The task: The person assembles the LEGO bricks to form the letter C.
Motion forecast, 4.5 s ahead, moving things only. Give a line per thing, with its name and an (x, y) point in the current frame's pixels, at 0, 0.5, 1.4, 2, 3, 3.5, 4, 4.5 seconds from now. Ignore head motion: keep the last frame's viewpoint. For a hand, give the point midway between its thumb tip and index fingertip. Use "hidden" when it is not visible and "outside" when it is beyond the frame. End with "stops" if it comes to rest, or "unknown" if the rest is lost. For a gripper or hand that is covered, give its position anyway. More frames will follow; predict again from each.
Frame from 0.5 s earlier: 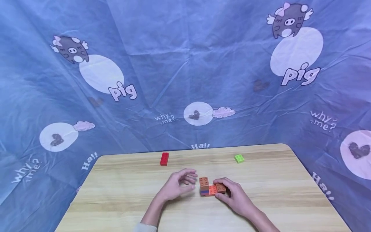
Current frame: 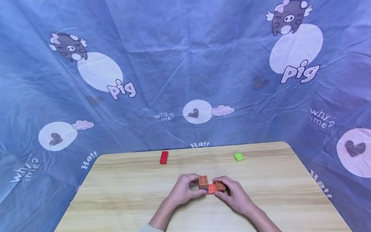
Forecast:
red rectangular LEGO brick: (164, 157) (164, 157) (164, 157) (164, 157) (174, 153) (201, 167) (208, 174) (211, 176)
left hand: (210, 190) (210, 189) (188, 169) (168, 157) (175, 156) (201, 168) (209, 178) (213, 180)

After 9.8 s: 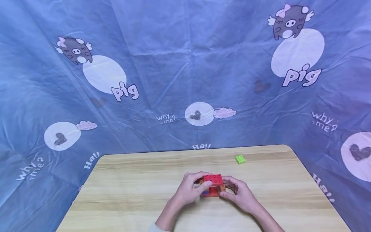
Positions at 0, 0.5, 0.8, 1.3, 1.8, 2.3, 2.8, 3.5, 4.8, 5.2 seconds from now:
lime green square LEGO brick: (240, 159) (240, 159) (240, 159) (240, 159) (240, 159) (241, 159) (234, 169) (223, 183) stops
right hand: (223, 189) (223, 189) (223, 189) (225, 188) (252, 163) (247, 162) (240, 172) (227, 186) (223, 182) (223, 181)

